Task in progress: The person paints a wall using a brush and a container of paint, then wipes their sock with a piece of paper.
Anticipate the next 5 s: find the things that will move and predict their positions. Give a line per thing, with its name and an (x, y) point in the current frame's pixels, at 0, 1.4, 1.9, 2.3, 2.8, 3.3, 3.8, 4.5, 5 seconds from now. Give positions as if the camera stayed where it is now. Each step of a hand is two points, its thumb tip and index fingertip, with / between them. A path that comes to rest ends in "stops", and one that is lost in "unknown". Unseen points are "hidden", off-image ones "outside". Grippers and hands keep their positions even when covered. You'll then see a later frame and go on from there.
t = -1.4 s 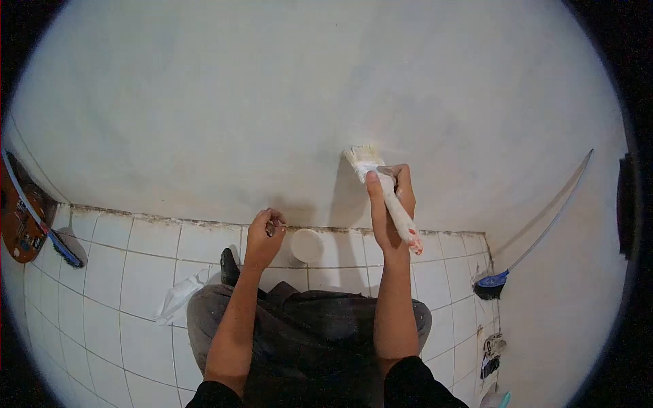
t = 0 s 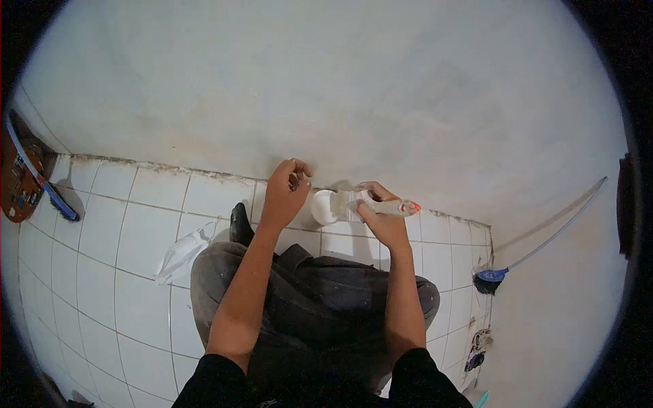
white paint-covered paintbrush: (369, 206) (378, 219) (393, 215) (395, 206) (397, 174) (420, 115) (382, 151) (419, 122) (375, 165)
right hand: (362, 201)/(359, 191) (387, 210)/(379, 198) (406, 212)/(396, 199) (409, 213)/(398, 194) (389, 184)/(397, 168) (412, 116)/(424, 102) (380, 153)/(384, 140) (412, 117)/(420, 106) (370, 165)/(375, 153)

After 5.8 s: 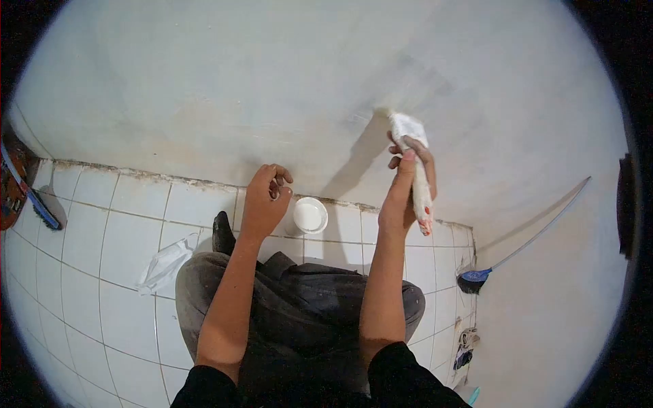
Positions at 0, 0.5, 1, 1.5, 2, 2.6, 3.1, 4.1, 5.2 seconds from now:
white paint-covered paintbrush: (414, 158) (400, 182) (369, 184) (354, 184) (488, 337) (491, 375) (504, 377) (444, 247) (439, 246)
left hand: (286, 191)/(285, 182) (286, 192)/(288, 184) (286, 192)/(286, 184) (265, 181)/(264, 174) (268, 196)/(272, 194) (282, 268)/(270, 261) (258, 352)/(223, 346) (140, 298)/(129, 282) (135, 275)/(131, 269)
right hand: (407, 151)/(403, 143) (397, 177)/(389, 173) (368, 178)/(364, 172) (348, 183)/(346, 174) (490, 342)/(491, 329) (494, 380)/(496, 368) (506, 380)/(510, 367) (449, 248)/(445, 235) (447, 250)/(442, 236)

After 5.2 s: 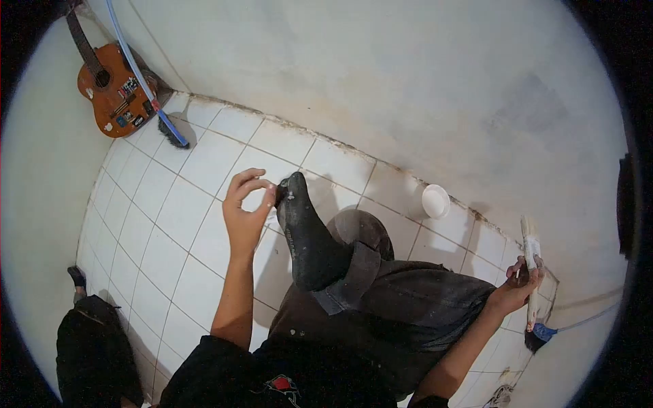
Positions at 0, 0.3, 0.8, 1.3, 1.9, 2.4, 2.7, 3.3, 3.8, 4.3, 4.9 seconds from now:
left hand: (272, 191)/(271, 185) (288, 191)/(286, 180) (269, 237)/(273, 211) (271, 243)/(288, 221) (270, 256)/(288, 240) (293, 259)/(291, 249) (294, 259)/(292, 250) (292, 256)/(288, 249) (289, 253)/(284, 246) (285, 252)/(280, 246) (282, 256)/(281, 246)

